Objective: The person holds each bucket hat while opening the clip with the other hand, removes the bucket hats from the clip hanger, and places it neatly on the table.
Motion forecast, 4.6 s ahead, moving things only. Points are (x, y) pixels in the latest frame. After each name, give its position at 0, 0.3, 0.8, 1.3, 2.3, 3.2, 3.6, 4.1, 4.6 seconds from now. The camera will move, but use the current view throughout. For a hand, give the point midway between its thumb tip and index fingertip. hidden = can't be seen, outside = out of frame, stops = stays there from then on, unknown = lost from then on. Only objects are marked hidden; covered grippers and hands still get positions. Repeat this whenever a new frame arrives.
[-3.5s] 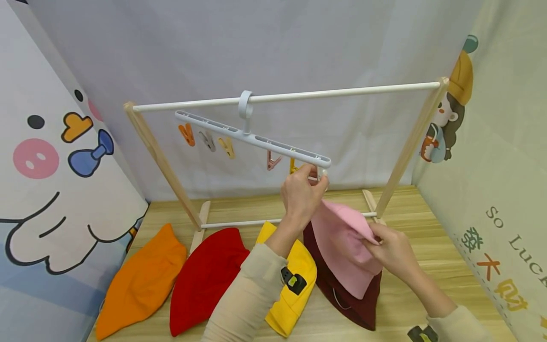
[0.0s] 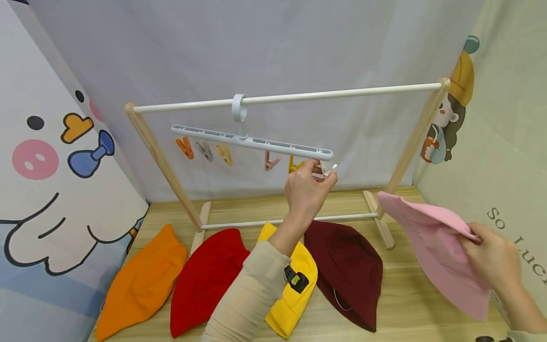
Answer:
pink bucket hat: (439, 249) (447, 251) (457, 255) (464, 256) (437, 234) (425, 239) (443, 251) (444, 258) (443, 259)
right hand: (448, 230) (454, 230) (464, 232) (471, 231) (431, 226) (414, 238) (413, 246) (407, 253) (404, 259)

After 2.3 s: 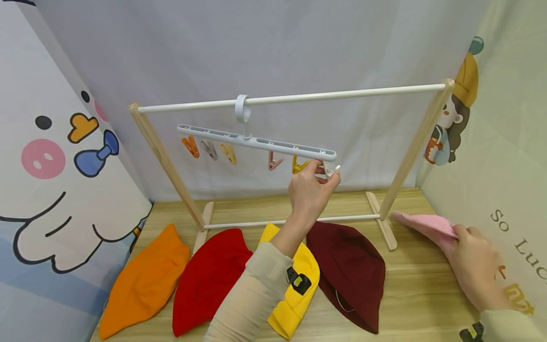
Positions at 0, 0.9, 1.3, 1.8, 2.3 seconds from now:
pink bucket hat: (440, 236) (428, 240) (447, 253) (448, 259) (446, 261)
right hand: (434, 227) (417, 239) (416, 247) (410, 255) (407, 261)

